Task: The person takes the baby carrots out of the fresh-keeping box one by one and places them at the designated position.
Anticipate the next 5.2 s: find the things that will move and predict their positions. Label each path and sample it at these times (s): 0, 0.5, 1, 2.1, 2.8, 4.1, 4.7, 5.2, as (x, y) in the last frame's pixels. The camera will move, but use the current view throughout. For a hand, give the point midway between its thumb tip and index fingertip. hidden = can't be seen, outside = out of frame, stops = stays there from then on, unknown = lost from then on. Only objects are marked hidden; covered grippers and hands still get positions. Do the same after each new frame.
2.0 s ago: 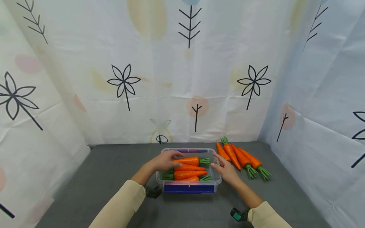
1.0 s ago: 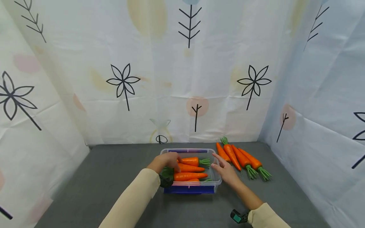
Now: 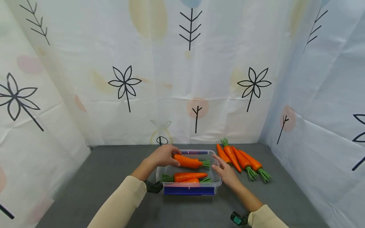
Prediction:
orange carrot with green top: (183, 160) (175, 153) (158, 147) (148, 159) (148, 157) hidden (147, 160) (147, 160)
left hand: (180, 161) (169, 156) (152, 152) (143, 163) (145, 156) (181, 146) (188, 159) (187, 169)

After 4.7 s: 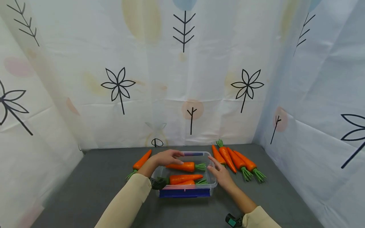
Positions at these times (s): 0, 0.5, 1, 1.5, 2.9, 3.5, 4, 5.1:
orange carrot with green top: (186, 167) (187, 170) (188, 171) (186, 168) (162, 153) (139, 151) (134, 158) (134, 161)
left hand: (183, 161) (183, 171) (183, 173) (181, 171) (157, 158) (134, 157) (128, 163) (128, 166)

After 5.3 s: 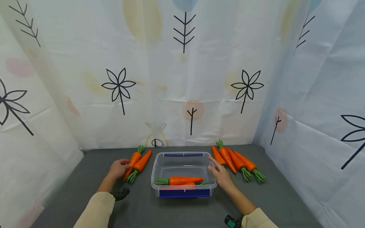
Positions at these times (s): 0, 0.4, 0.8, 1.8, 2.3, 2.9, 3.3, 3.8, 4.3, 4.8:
orange carrot with green top: (181, 181) (181, 181) (181, 181) (181, 181) (182, 179) (183, 179) (183, 176) (181, 162) (164, 151) (150, 152)
left hand: (128, 164) (132, 155) (149, 146) (185, 168) (184, 178) (181, 182) (183, 178) (179, 162) (162, 153) (147, 154)

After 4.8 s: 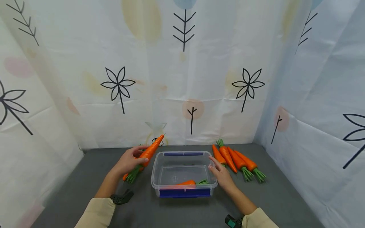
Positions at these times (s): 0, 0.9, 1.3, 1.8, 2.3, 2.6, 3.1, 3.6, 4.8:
orange carrot with green top: (149, 152) (127, 156) (124, 163) (124, 165) stops
left hand: (147, 154) (124, 159) (119, 165) (119, 167) (120, 162) (129, 156) (147, 154) (166, 158) (190, 183)

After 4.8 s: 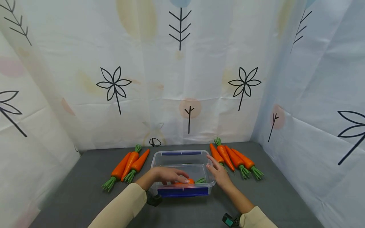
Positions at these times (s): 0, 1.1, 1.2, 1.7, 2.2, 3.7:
orange carrot with green top: (185, 183) (186, 181) (185, 179) (176, 162) (162, 152) (114, 160)
left hand: (188, 182) (185, 181) (184, 178) (176, 161) (160, 152) (109, 161)

